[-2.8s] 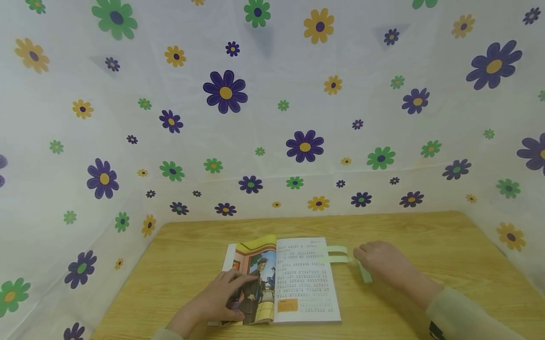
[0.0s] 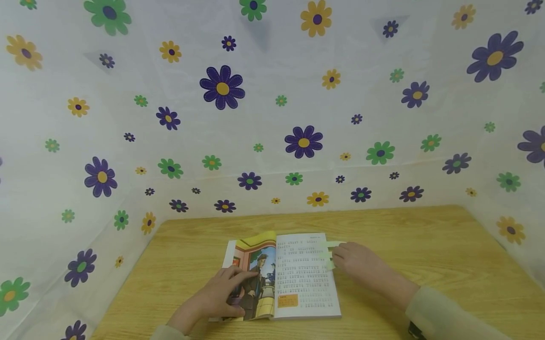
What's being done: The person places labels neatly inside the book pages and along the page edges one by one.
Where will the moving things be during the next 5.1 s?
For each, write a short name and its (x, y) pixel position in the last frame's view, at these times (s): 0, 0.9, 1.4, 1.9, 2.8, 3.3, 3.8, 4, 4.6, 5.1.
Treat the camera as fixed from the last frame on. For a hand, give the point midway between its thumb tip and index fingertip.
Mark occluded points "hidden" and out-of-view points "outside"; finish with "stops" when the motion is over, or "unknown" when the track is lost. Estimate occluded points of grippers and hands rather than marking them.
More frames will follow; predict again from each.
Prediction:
right hand: (325, 253) (323, 255) (323, 258) (323, 262) (318, 263) (316, 263) (313, 263) (313, 263) (315, 268) (315, 269)

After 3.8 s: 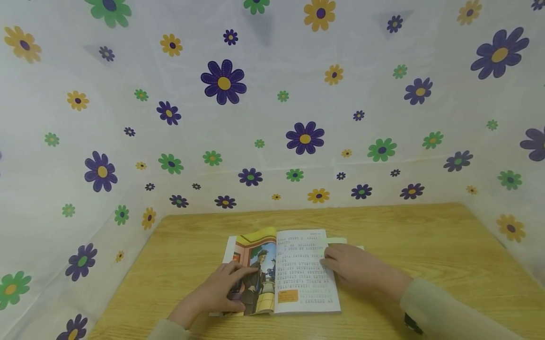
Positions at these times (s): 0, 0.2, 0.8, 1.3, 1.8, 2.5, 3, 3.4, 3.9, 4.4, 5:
pale green sticky label: (324, 262) hidden hidden hidden (325, 262) (326, 262) (329, 262) (331, 262) (333, 263) (337, 263) (337, 263)
right hand: (313, 259) (313, 260) (315, 264) (315, 266) (316, 266) (321, 267) (324, 267) (327, 266) (332, 263) (337, 258) (347, 252)

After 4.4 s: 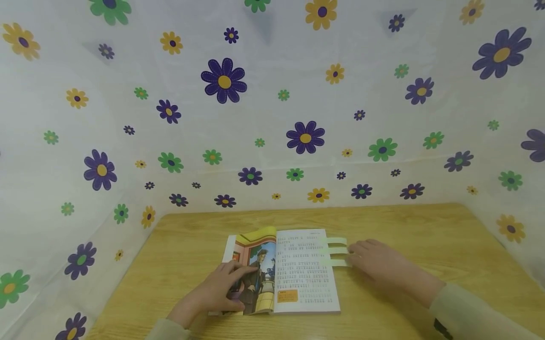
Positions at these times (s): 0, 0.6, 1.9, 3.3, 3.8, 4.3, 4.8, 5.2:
right hand: (337, 257) (347, 251) stops

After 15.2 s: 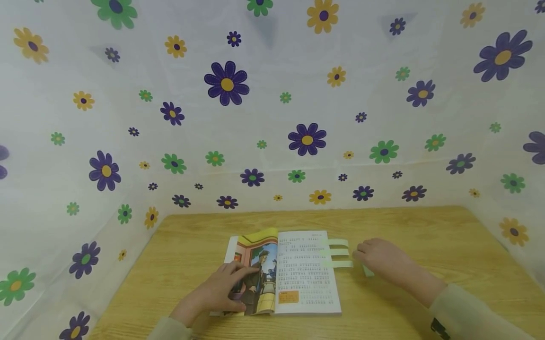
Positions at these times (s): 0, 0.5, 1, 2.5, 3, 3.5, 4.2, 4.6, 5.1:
pale green sticky label: (359, 263) (357, 263) (355, 265) (336, 262) (332, 266) (331, 272) (330, 278) stops
right hand: (349, 253) (348, 252) (345, 254) (333, 258) (328, 261) (324, 265) stops

